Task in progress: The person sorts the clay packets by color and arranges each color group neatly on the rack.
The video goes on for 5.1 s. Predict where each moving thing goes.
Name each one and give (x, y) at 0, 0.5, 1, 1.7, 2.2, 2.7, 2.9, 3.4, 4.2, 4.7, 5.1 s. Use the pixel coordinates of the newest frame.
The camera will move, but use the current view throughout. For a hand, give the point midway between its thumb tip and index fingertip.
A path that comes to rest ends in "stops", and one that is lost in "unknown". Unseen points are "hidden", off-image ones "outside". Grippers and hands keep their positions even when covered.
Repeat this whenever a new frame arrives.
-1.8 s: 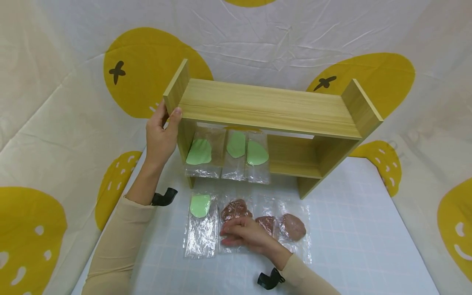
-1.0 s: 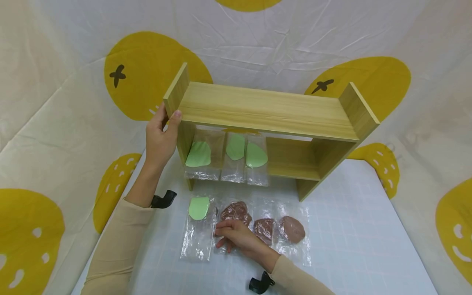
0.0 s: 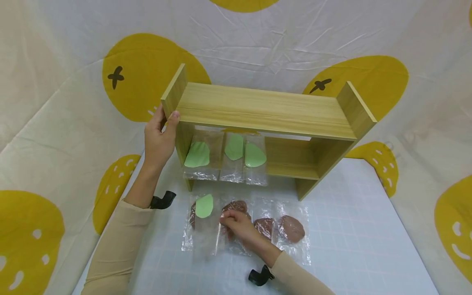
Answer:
green clay packet: (206, 224) (207, 224) (213, 224) (225, 225) (240, 218) (278, 190) (287, 183) (289, 185) (285, 176) (283, 173) (283, 172)
right hand: (218, 224) (219, 222) (224, 220) (238, 221) (254, 211) (288, 187) (297, 183) (299, 183) (300, 190) (296, 189) (297, 196)

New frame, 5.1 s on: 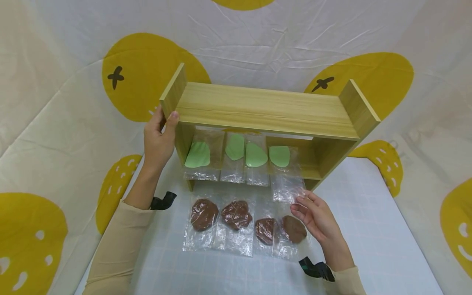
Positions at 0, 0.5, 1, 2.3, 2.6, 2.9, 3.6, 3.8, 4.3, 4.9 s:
green clay packet: (285, 172) (282, 167) (281, 162) stops
right hand: (298, 197) (295, 192) (293, 184) (308, 197) (316, 203) (320, 210) (314, 218) (311, 221) (308, 226) (310, 221)

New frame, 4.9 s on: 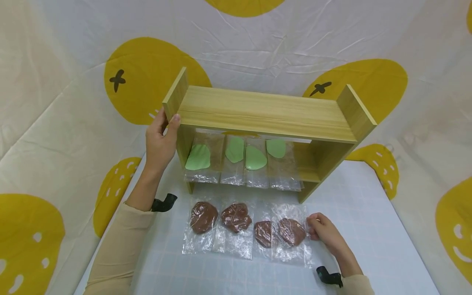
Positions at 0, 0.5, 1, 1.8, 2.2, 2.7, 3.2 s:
oval brown clay packet: (291, 233) (292, 230) (290, 229) (279, 228) (268, 230) (271, 215) (272, 167)
right hand: (309, 223) (305, 225) (301, 229) (291, 228) (283, 228) (292, 208) (291, 168)

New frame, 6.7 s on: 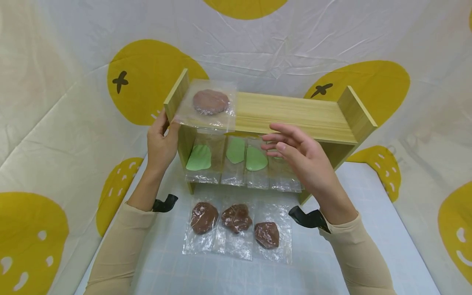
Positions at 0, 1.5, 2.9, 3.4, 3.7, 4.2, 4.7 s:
right hand: (273, 135) (303, 215) (291, 221) (288, 227) stops

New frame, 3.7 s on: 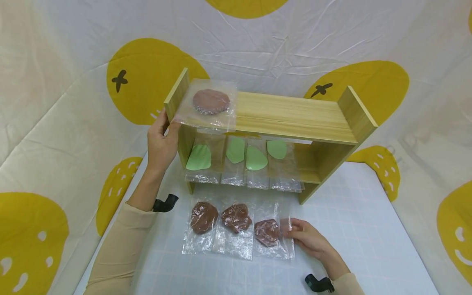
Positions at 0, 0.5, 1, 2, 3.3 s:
angular brown clay packet: (271, 231) (272, 230) (273, 229) (264, 234) (272, 193)
right hand: (284, 230) (283, 228) (284, 228) (277, 230) (292, 190)

